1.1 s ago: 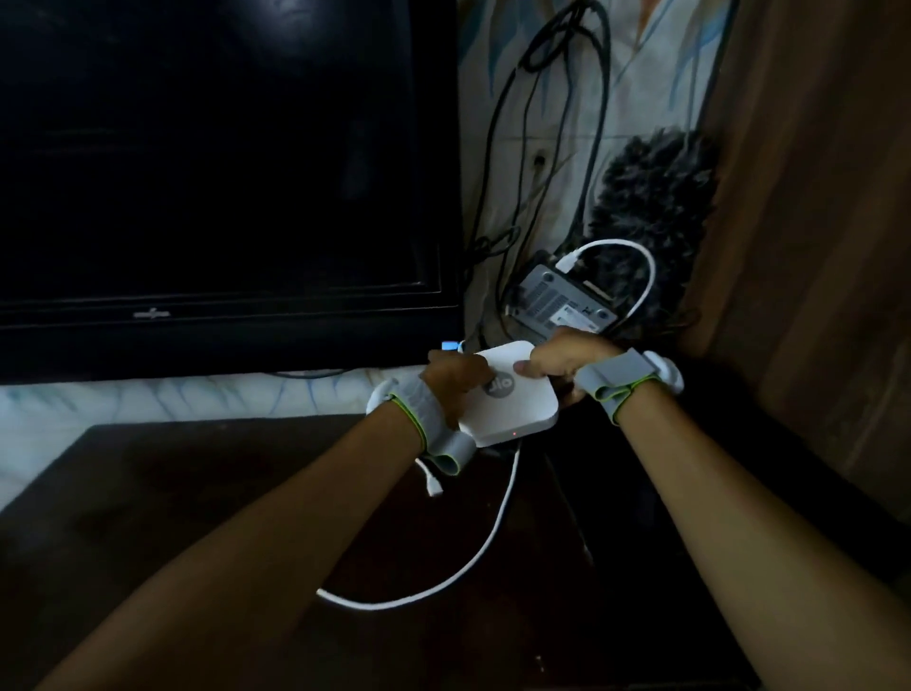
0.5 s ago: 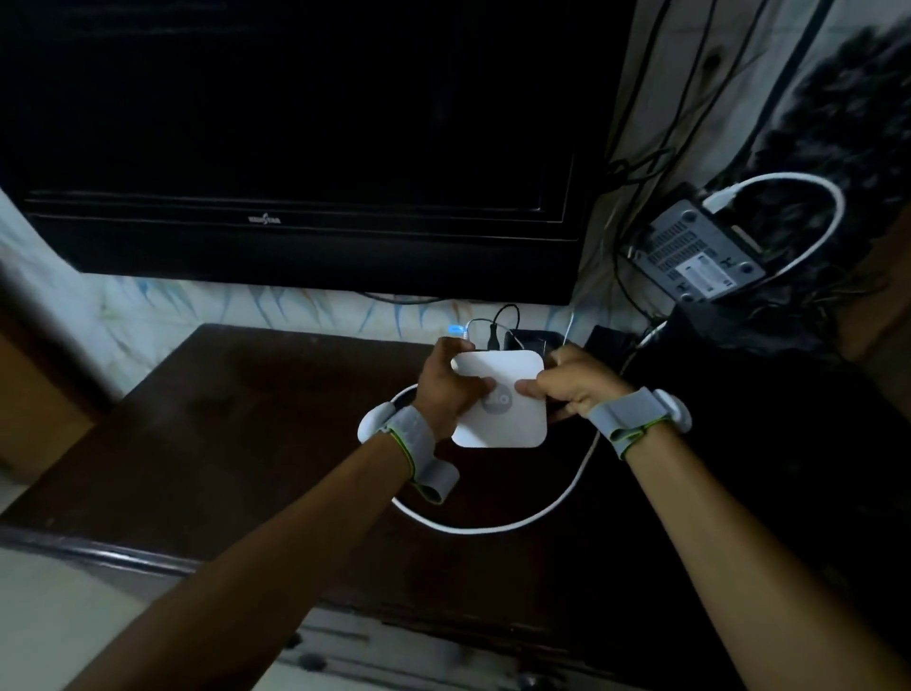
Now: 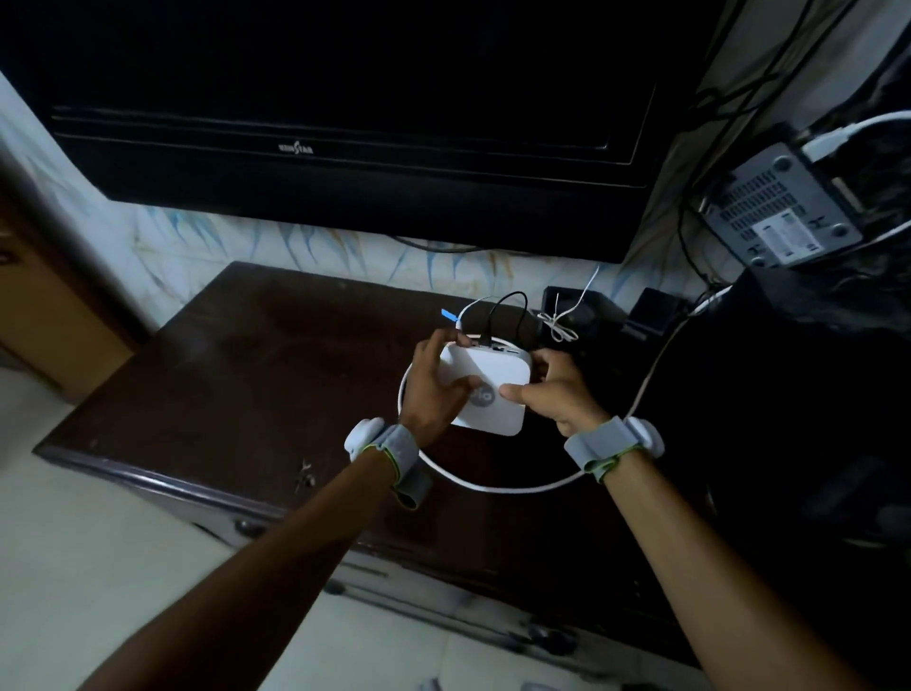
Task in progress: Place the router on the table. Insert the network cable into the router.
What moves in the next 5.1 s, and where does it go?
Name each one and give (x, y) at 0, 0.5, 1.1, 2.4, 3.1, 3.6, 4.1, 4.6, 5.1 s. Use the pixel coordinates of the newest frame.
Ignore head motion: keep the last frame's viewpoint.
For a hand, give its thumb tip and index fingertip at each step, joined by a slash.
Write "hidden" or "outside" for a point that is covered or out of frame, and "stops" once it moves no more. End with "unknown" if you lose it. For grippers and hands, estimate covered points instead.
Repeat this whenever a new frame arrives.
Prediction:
thick white network cable: (484, 489) (484, 489) (469, 479) (391, 419) (370, 392) (362, 388) (362, 381) (359, 367) (371, 360)
left hand: (477, 383)/(469, 346) (481, 404)/(459, 350) (517, 425)/(454, 357) (519, 425)/(452, 354) (515, 424)/(451, 357) (516, 423)/(450, 354) (516, 423)/(450, 354) (518, 424)/(451, 352) (505, 414)/(455, 353)
right hand: (497, 392)/(515, 366) (480, 405)/(503, 369) (532, 405)/(507, 382) (502, 357)/(507, 341) (492, 350)/(496, 336) (492, 356)/(494, 340) (491, 362)/(489, 343) (492, 361)/(490, 348) (485, 405)/(500, 388)

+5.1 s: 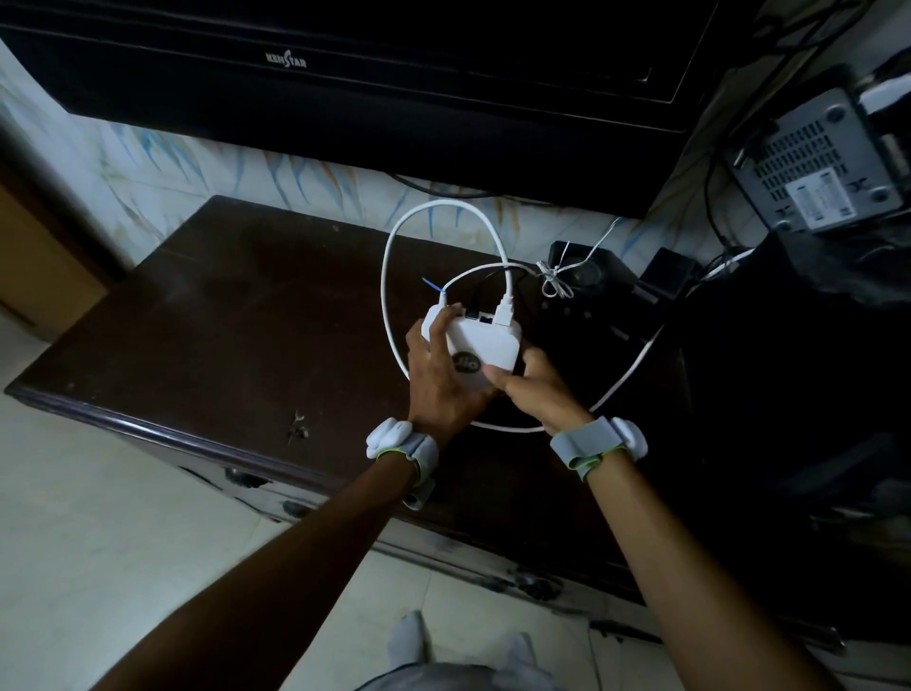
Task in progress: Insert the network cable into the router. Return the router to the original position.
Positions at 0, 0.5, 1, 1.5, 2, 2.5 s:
white Jio router: (474, 348) (505, 347) (682, 358) outside outside outside
thick white network cable: (384, 313) (398, 319) (465, 308) (564, 295) (575, 295) (579, 300)
left hand: (508, 374)/(459, 309) (485, 344)/(464, 294) (653, 354)/(622, 301) (862, 279)/(831, 293) (909, 310)/(885, 313) (895, 307)/(869, 316)
right hand: (486, 364)/(502, 346) (524, 350)/(532, 321) (714, 364)/(706, 345) outside outside outside

